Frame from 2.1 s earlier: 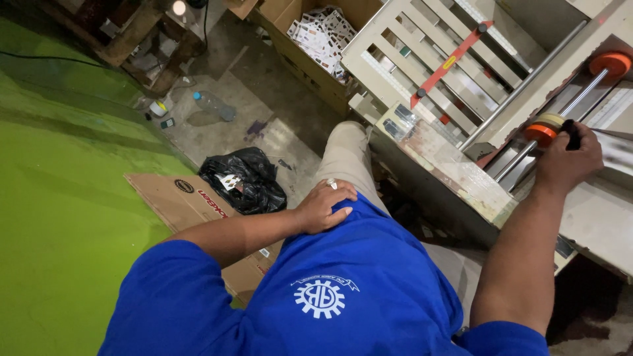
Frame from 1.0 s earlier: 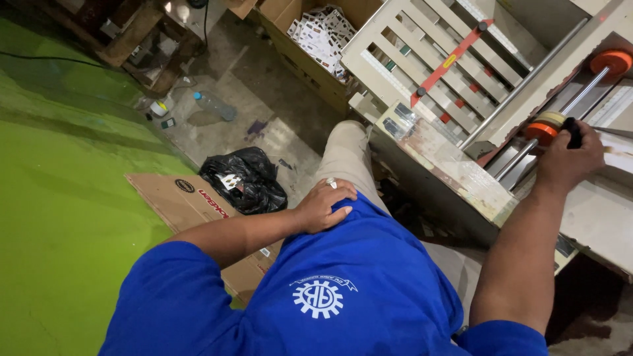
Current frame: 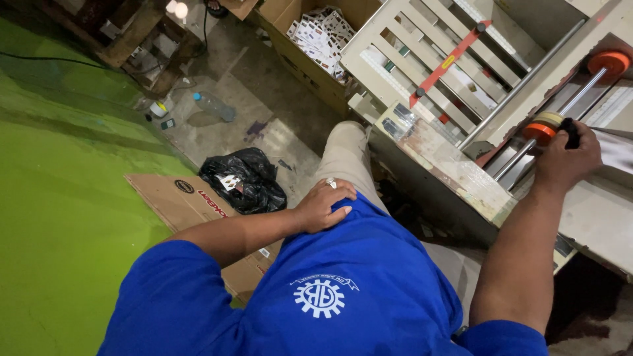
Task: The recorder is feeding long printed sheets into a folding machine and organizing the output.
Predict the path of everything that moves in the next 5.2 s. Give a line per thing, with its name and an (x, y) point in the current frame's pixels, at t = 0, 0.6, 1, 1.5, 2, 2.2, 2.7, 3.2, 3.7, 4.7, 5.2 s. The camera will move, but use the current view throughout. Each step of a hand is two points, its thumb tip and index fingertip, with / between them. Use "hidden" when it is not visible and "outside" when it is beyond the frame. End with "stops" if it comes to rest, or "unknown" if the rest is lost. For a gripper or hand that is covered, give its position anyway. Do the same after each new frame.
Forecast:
small black pad: (570, 133) (564, 129) (580, 125) (587, 134) (584, 138) (578, 135) (571, 137) (570, 137) (575, 138) stops
right hand: (568, 133)/(572, 122) (558, 135)/(568, 120) (574, 129)/(586, 116) (582, 136)/(596, 124) (579, 141)/(591, 127) (572, 139)/(586, 126) stops

